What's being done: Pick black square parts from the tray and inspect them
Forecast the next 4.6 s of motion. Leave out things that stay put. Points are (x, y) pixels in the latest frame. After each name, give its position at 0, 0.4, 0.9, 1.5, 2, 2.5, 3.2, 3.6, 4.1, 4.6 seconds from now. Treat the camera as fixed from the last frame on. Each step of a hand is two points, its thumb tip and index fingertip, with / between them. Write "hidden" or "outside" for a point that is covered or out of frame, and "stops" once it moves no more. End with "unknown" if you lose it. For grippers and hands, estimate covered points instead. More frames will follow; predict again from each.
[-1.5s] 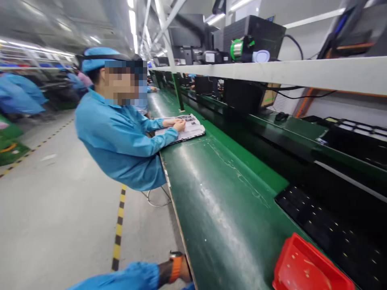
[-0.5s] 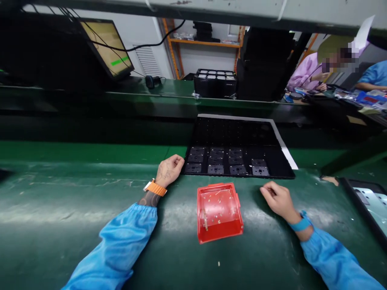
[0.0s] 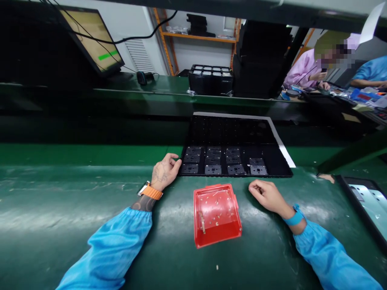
right hand: (251, 185)/(250, 190) (234, 177)/(231, 169) (236, 178)/(231, 170) (236, 178)/(232, 168) (236, 182)/(233, 184) (233, 183)/(231, 186) (233, 182)/(231, 186) (232, 182)/(230, 184) stops

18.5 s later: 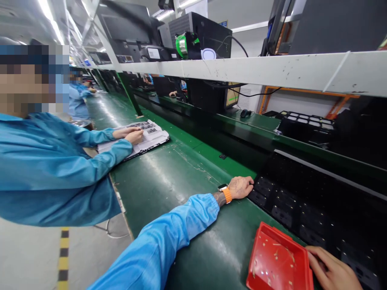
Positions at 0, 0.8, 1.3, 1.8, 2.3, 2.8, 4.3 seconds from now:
small black square plastic part: (223, 156) (223, 156) (223, 156) (231, 155) (240, 154) hidden outside
left hand: (254, 187)/(252, 184) (254, 187)/(252, 184) (250, 179)/(247, 177) (234, 159)/(229, 155) (244, 158)/(242, 155) (323, 219)/(313, 210) (328, 216)/(337, 211)

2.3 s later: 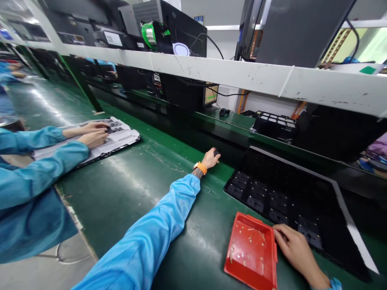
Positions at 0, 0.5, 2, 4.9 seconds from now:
small black square plastic part: (216, 152) (333, 200) (312, 200) hidden
left hand: (223, 156)/(221, 154) (283, 202)/(276, 196) (285, 198)/(292, 194) unknown
right hand: (275, 230)/(272, 233) (292, 196)/(288, 186) (299, 209)/(287, 196) unknown

